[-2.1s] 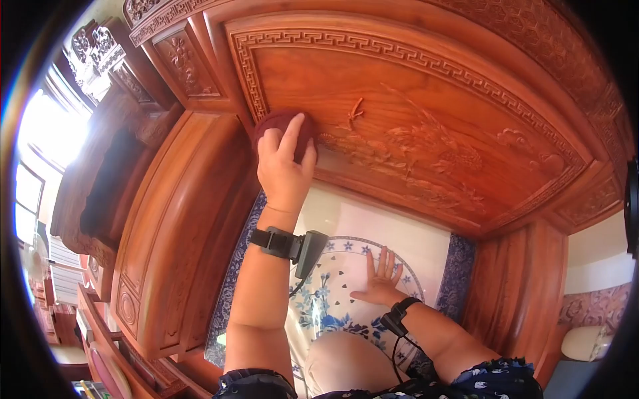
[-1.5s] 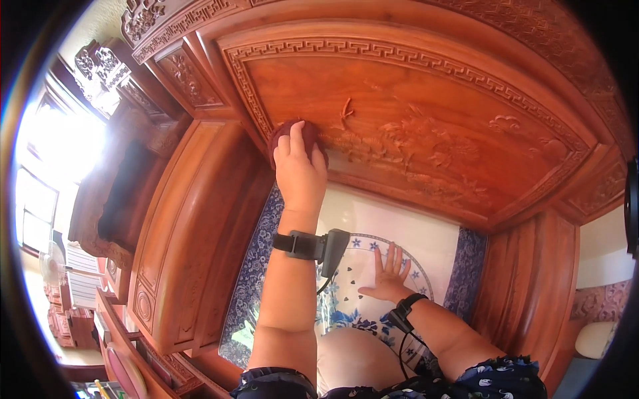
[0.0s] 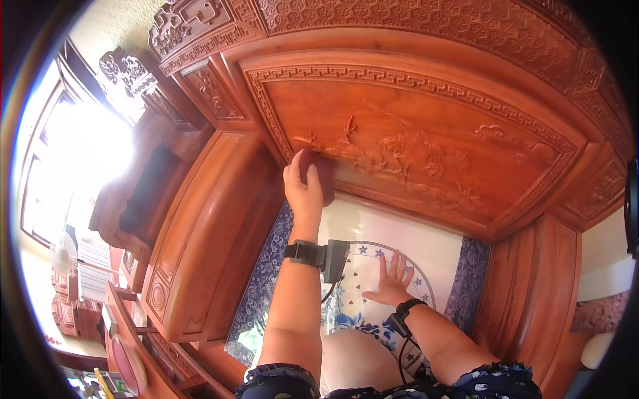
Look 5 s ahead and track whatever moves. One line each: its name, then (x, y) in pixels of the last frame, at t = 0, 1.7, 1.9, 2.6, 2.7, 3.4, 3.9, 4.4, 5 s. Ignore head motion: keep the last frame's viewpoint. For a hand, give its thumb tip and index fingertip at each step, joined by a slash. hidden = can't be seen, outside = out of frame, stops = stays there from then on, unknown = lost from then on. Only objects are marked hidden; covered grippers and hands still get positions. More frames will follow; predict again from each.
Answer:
dark red cloth: (319, 175) (293, 151) (305, 166) (292, 151) (294, 154) (297, 169) (307, 151) (302, 149) (318, 164)
left hand: (310, 166)/(303, 150) (294, 151)/(293, 135) (292, 151)/(287, 139) (296, 161)/(296, 141) (299, 161)/(296, 140) (296, 171)/(292, 154) (304, 157)/(305, 137) (301, 154)/(302, 137) (315, 160)/(313, 142)

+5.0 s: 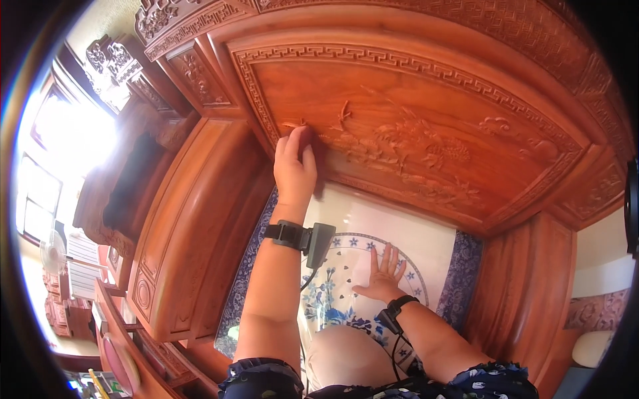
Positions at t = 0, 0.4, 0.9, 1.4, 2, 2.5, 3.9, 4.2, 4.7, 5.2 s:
dark red cloth: (310, 152) (314, 166) (313, 158) (318, 158) (314, 144) (325, 133) (271, 156) (262, 147) (343, 171) (298, 154)
left hand: (307, 148)/(305, 128) (307, 155)/(306, 137) (307, 150)/(307, 131) (308, 146)/(302, 126) (306, 143)/(302, 120) (322, 150)/(333, 126) (318, 153)/(335, 124) (317, 150)/(336, 121) (327, 153)/(338, 125) (288, 152)/(287, 128)

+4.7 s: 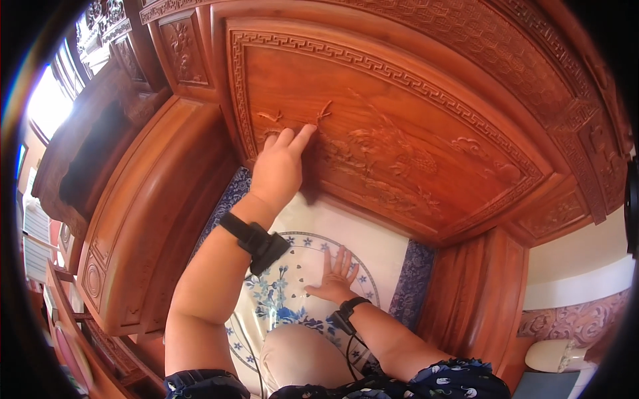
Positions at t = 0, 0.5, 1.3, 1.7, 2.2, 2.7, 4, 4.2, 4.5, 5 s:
dark red cloth: (310, 170) (267, 147) (266, 163) (282, 147) (271, 141) (274, 141) (267, 152) (262, 135) (267, 158) (260, 162)
left hand: (296, 150)/(312, 124) (257, 143)/(261, 120) (287, 166)/(282, 154) (284, 143)/(274, 131) (275, 145)/(277, 130) (269, 148)/(275, 130) (265, 145)/(266, 132) (263, 137)/(263, 124) (262, 139)/(260, 127) (262, 146)/(262, 131)
right hand: (307, 291)/(330, 251) (308, 291)/(332, 251) (308, 291)/(332, 252) (309, 292)/(335, 253) (309, 292)/(335, 252) (309, 292)/(334, 253) (310, 292)/(335, 253) (311, 287)/(335, 248) (311, 287)/(334, 247) (295, 224)/(277, 205)

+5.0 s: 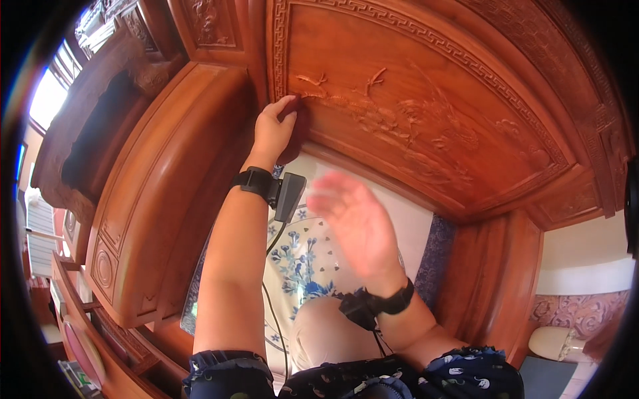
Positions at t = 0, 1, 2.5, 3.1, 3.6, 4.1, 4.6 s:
dark red cloth: (293, 130) (280, 113) (295, 136) (303, 134) (299, 137) (284, 162) (307, 193)
left hand: (296, 113)/(295, 97) (297, 121)/(297, 104) (290, 129)/(288, 113) (297, 127)/(296, 109) (294, 121)/(294, 108) (279, 146)/(279, 133) (273, 183)/(289, 182)
right hand: (349, 193)/(328, 173) (316, 155)/(309, 150) (355, 192)/(343, 215) (361, 192)/(349, 211) (370, 194)/(359, 213) (322, 184)/(319, 181) (346, 182)/(334, 177)

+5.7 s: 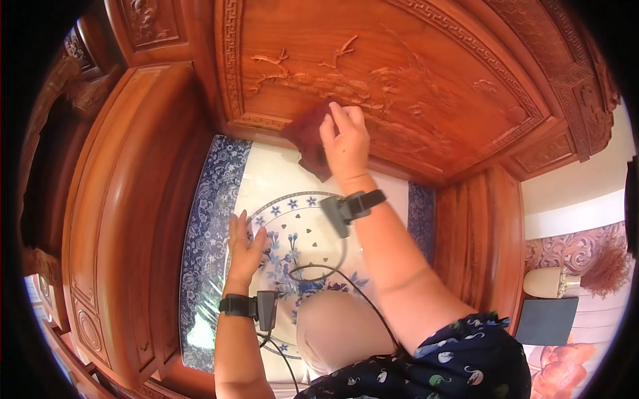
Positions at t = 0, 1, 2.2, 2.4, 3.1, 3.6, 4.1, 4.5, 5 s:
dark red cloth: (310, 139) (318, 145) (324, 147) (328, 155) (339, 155) (355, 145) (354, 150) (366, 144) (358, 144)
left hand: (261, 231)/(242, 214) (114, 204)/(100, 186) unknown
right hand: (328, 118)/(332, 105) (334, 110)/(331, 98) (351, 116)/(344, 106) (338, 128)/(332, 118) (375, 126)/(364, 118) (372, 119)/(376, 99) (379, 121)/(370, 103) (382, 114)/(373, 100) (384, 112)/(372, 97)

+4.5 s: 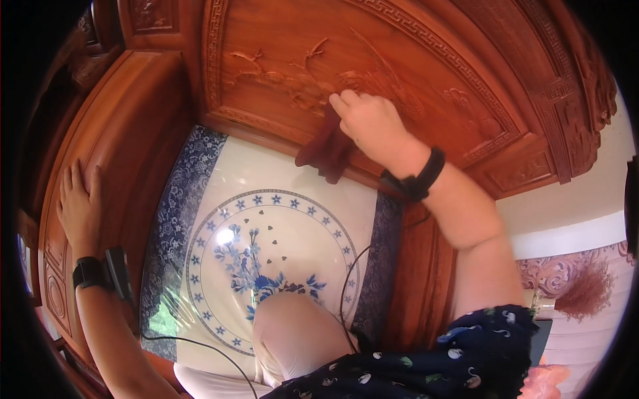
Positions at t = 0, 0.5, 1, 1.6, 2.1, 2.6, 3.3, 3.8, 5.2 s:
dark red cloth: (327, 146) (321, 145) (322, 175) (315, 174) (331, 153) (302, 126) (308, 139) stops
right hand: (348, 117)/(340, 103) (349, 115)/(339, 100) (364, 149)/(351, 142) (340, 138)/(334, 144) (369, 111)/(366, 118) (320, 105)/(341, 91) (333, 96)/(329, 85) (339, 105)/(331, 97) (333, 101)/(322, 91)

